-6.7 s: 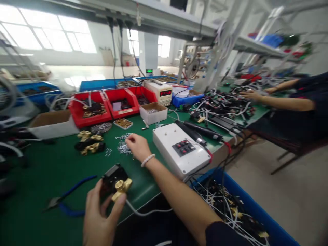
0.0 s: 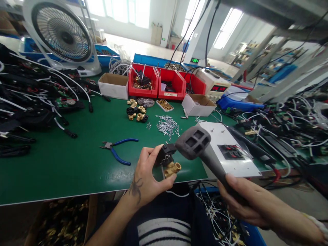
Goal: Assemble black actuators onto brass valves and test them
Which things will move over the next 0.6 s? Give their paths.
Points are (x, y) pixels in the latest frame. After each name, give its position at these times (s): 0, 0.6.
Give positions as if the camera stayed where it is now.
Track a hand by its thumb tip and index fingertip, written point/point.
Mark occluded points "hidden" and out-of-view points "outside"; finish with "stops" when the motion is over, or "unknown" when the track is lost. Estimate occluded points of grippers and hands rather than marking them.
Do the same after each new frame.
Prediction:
black rubber mallet: (210, 161) (194, 148)
left hand: (171, 173)/(164, 145) (172, 174)/(165, 157)
right hand: (218, 176)/(229, 205) (189, 175)/(189, 171)

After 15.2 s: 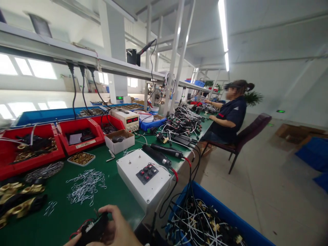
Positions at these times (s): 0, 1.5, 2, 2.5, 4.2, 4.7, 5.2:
black actuator with brass valve: (92, 231) hidden hidden (84, 232) (76, 240) (75, 243) (72, 245)
black rubber mallet: hidden hidden hidden hidden (128, 165) (122, 190) (116, 219)

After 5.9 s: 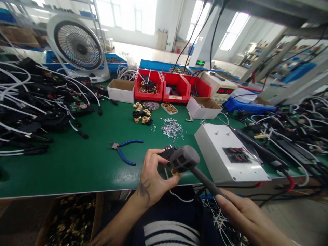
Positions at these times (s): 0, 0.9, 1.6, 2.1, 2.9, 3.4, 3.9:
black actuator with brass valve: (171, 159) (173, 160) (176, 162) (176, 167) (174, 161) (175, 163) (171, 158)
black rubber mallet: (201, 176) hidden (197, 150) (172, 156) (204, 180) (230, 175) (200, 180)

